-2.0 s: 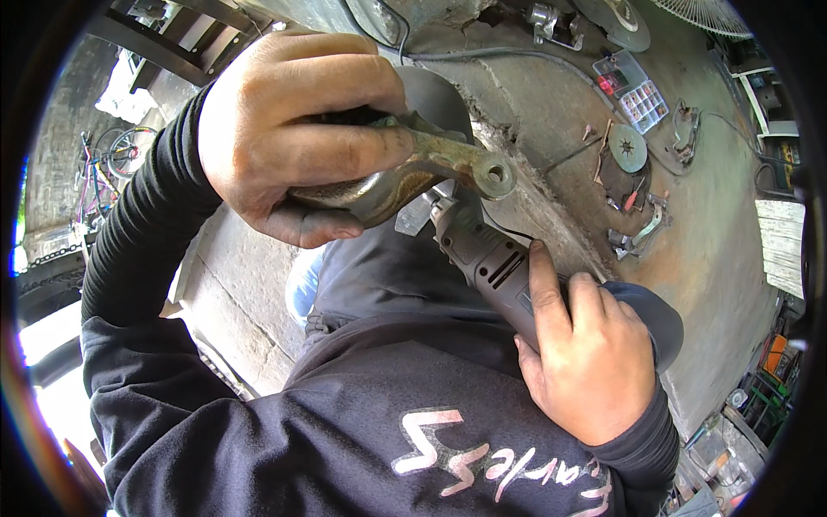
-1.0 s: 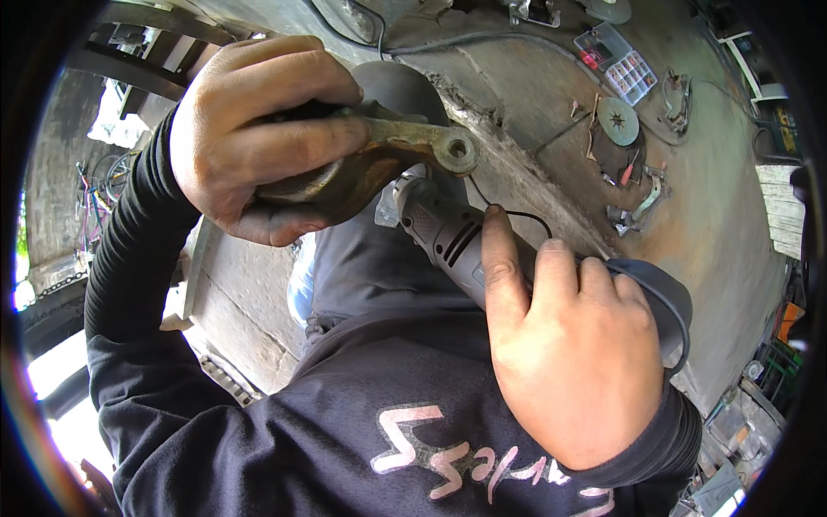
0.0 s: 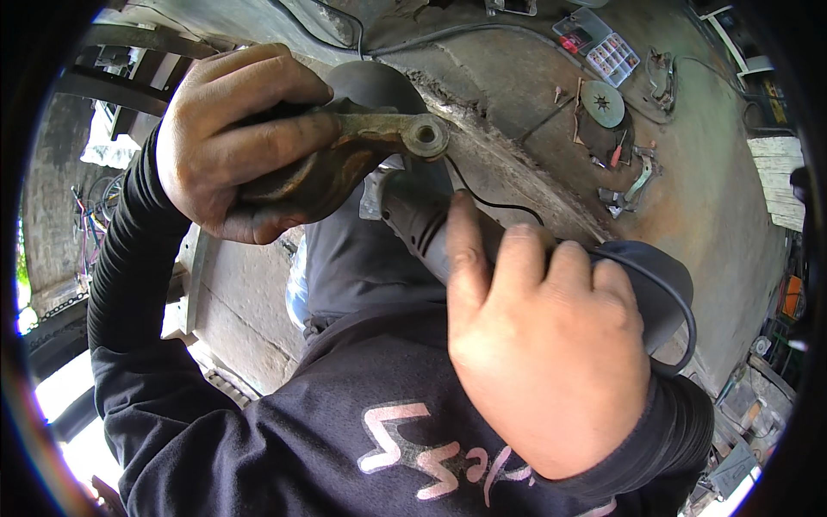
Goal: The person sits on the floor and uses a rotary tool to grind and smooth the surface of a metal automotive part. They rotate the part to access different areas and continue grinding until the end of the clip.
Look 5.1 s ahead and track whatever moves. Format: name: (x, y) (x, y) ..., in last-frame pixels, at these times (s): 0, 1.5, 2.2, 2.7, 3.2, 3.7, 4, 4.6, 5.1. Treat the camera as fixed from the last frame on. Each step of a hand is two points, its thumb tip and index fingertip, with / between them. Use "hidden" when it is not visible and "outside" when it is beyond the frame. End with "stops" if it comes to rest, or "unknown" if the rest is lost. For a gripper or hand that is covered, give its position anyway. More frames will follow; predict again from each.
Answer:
metal brake caliper: (333, 164) (340, 135) (358, 138) (296, 217) (321, 250) (319, 249) (322, 247) (318, 249) (314, 244)
gray corded rotary tool: (439, 235) (533, 278) (424, 280) (495, 290) (489, 303) (443, 263) (483, 279) (454, 268) (441, 256)
left hand: (299, 215)/(331, 120) (333, 97)/(320, 48) (364, 151)/(345, 86) (298, 246)/(240, 210) (336, 321)/(268, 251) (349, 340)/(274, 258) (354, 338)/(276, 256) (344, 333)/(271, 253) (332, 327)/(262, 244)
right hand: (506, 290)/(489, 214) (572, 362)/(574, 239) (498, 332)/(449, 234) (534, 367)/(536, 246) (538, 381)/(533, 278) (502, 319)/(485, 244) (532, 351)/(518, 255) (518, 326)/(499, 244) (516, 317)/(485, 243)

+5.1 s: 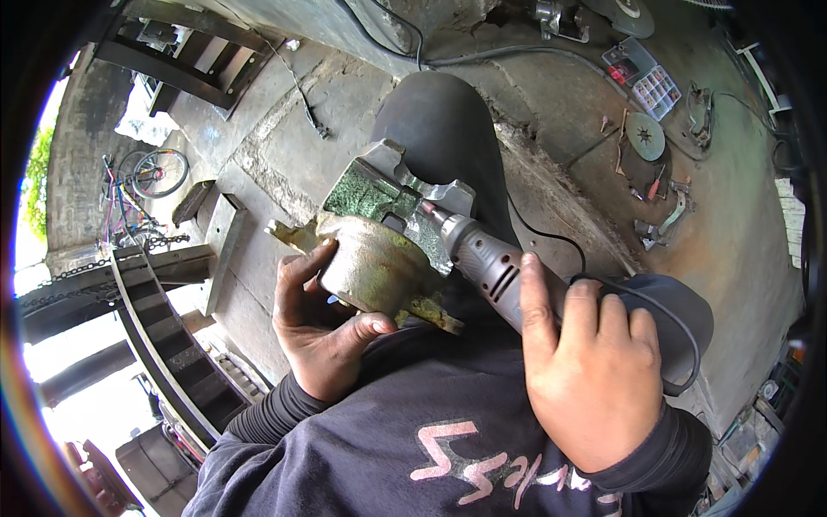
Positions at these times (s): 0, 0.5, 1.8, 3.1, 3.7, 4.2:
metal brake caliper: (377, 246) (377, 228) (376, 215) stops
gray corded rotary tool: (500, 271) (495, 257) (503, 244) (549, 274) (555, 278) (554, 278)
left hand: (389, 329)/(320, 239) (386, 306)/(318, 204) (383, 289)/(316, 190) (388, 309)/(318, 205) (395, 311)/(320, 202) (397, 307)/(323, 201)
right hand: (562, 336)/(544, 263) (551, 312)/(531, 247) (562, 312)/(541, 257) (599, 316)/(578, 255) (596, 330)/(580, 251) (596, 319)/(577, 257)

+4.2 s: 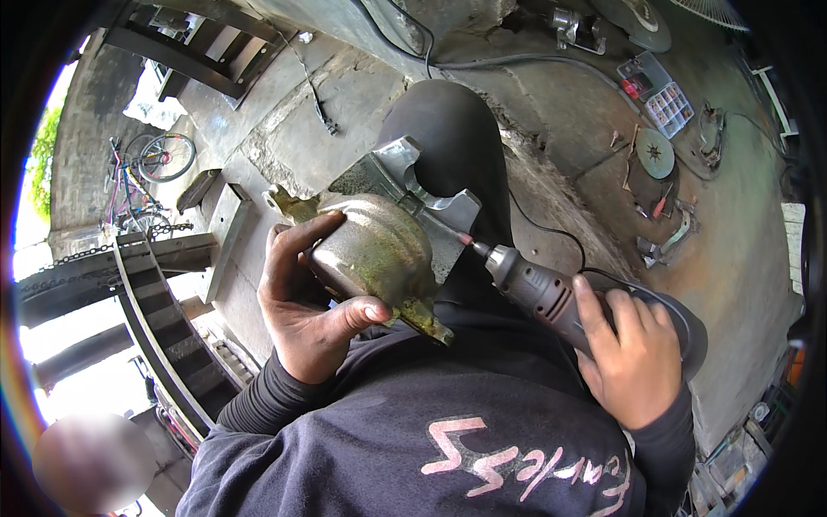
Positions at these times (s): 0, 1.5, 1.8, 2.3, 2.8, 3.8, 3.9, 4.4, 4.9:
metal brake caliper: (381, 234) (373, 227) (364, 220) (366, 209) (371, 208) (373, 211) (372, 212) (366, 215) (392, 216)
gray corded rotary tool: (552, 297) (518, 221) (516, 233) (495, 215) (524, 256) (485, 202) (483, 201) (543, 202) (608, 238)
left hand: (395, 324)/(327, 210) (401, 291)/(340, 195) (375, 285)/(338, 184) (383, 292)/(352, 165) (383, 291)/(353, 167) (387, 294)/(354, 173) (388, 293)/(355, 174) (370, 293)/(338, 190) (402, 304)/(386, 217)
right hand: (590, 339)/(576, 279) (573, 278)/(534, 194) (590, 261)/(554, 202) (565, 265)/(527, 219) (564, 252)/(523, 211) (561, 205)/(498, 153) (558, 204)/(495, 153) (653, 235)/(574, 140) (647, 316)/(658, 207)

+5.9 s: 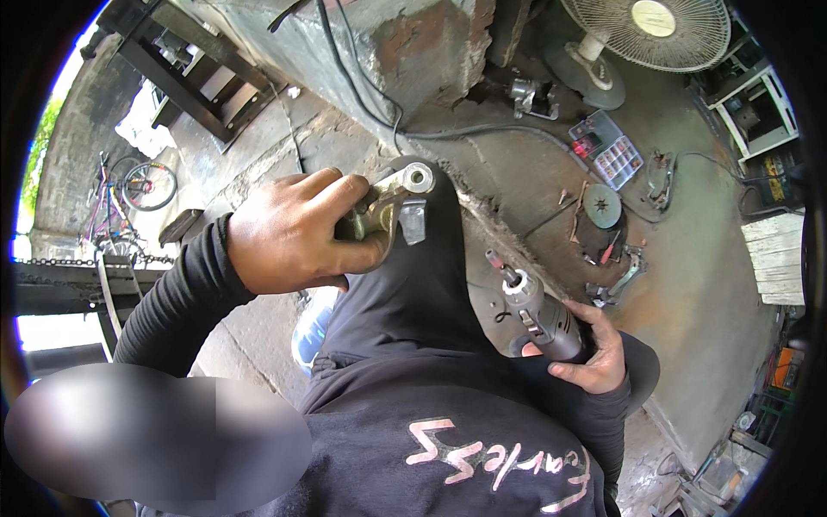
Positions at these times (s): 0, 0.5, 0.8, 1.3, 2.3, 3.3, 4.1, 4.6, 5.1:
metal brake caliper: (385, 213) (380, 241) (384, 246) (378, 244) (377, 243) (371, 248) (370, 231) stops
gray corded rotary tool: (548, 322) (497, 307) (486, 292) (479, 284) (489, 279) (484, 267) (482, 231) (497, 241) (498, 240)
left hand: (347, 274)/(375, 248) (369, 292)/(383, 217) (378, 292)/(389, 228) (371, 294)/(382, 224) (370, 291)/(381, 220) (374, 297)/(371, 223) (360, 281)/(363, 206) (358, 284)/(360, 205) (365, 283)/(367, 204)
right hand: (546, 372)/(561, 306) (518, 355)/(533, 294) (504, 339)/(517, 278) (503, 334)/(510, 271) (519, 322)/(521, 260) (530, 319)/(517, 251) (537, 256)/(514, 215) (567, 269)/(532, 214) (562, 271)/(527, 216)

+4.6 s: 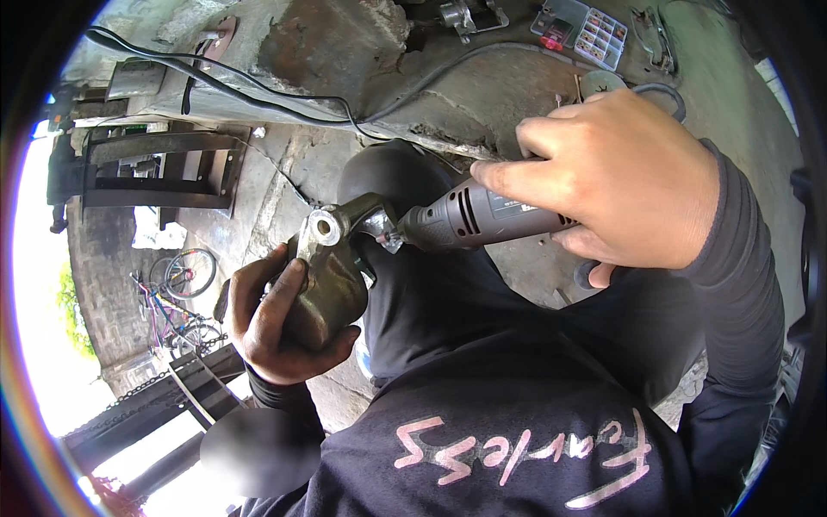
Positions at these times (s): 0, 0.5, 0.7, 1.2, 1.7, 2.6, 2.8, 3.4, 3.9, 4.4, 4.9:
gray corded rotary tool: (472, 215) (475, 212) (468, 213) (470, 206) (476, 203) (520, 236) (500, 285) (489, 290) (490, 290) (488, 293) (486, 296)
right hand: (578, 210)/(500, 162) (574, 214)/(495, 168) (570, 210)/(491, 167) (572, 206)/(492, 165) (573, 205)/(491, 160) (570, 286)/(540, 195) (535, 340)/(523, 253) (514, 344)/(508, 257) (515, 345)/(508, 256) (513, 347)/(507, 260) (513, 350)/(503, 265)

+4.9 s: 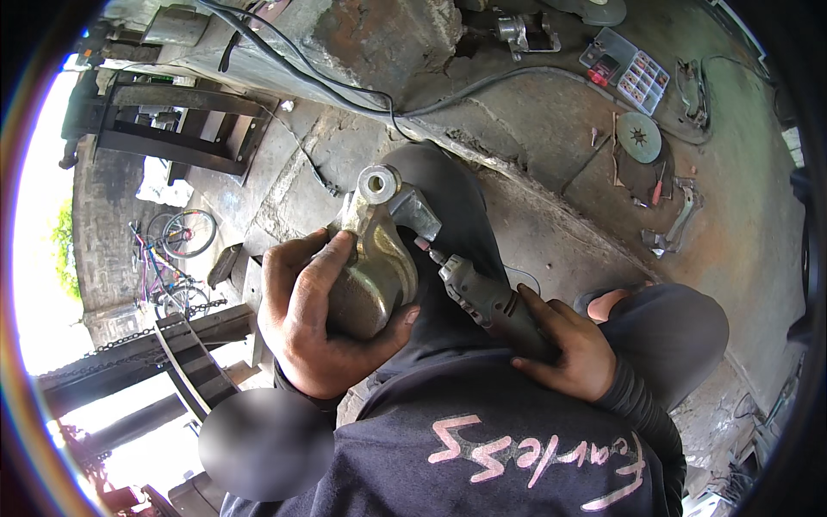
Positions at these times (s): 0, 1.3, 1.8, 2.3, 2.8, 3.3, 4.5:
metal brake caliper: (373, 256) (373, 258) (371, 257) (370, 258) (367, 254) (361, 252) (354, 251)
left hand: (402, 302)/(346, 233) (402, 303)/(349, 233) (399, 305)/(347, 235) (399, 305)/(344, 235) (391, 301)/(339, 230) (382, 296)/(335, 226) (380, 292)/(322, 225)
right hand: (518, 366)/(524, 283) (517, 360)/(527, 273) (519, 359)/(530, 270) (519, 358)/(530, 271) (520, 362)/(529, 275) (521, 368)/(527, 282) (529, 366)/(541, 278)

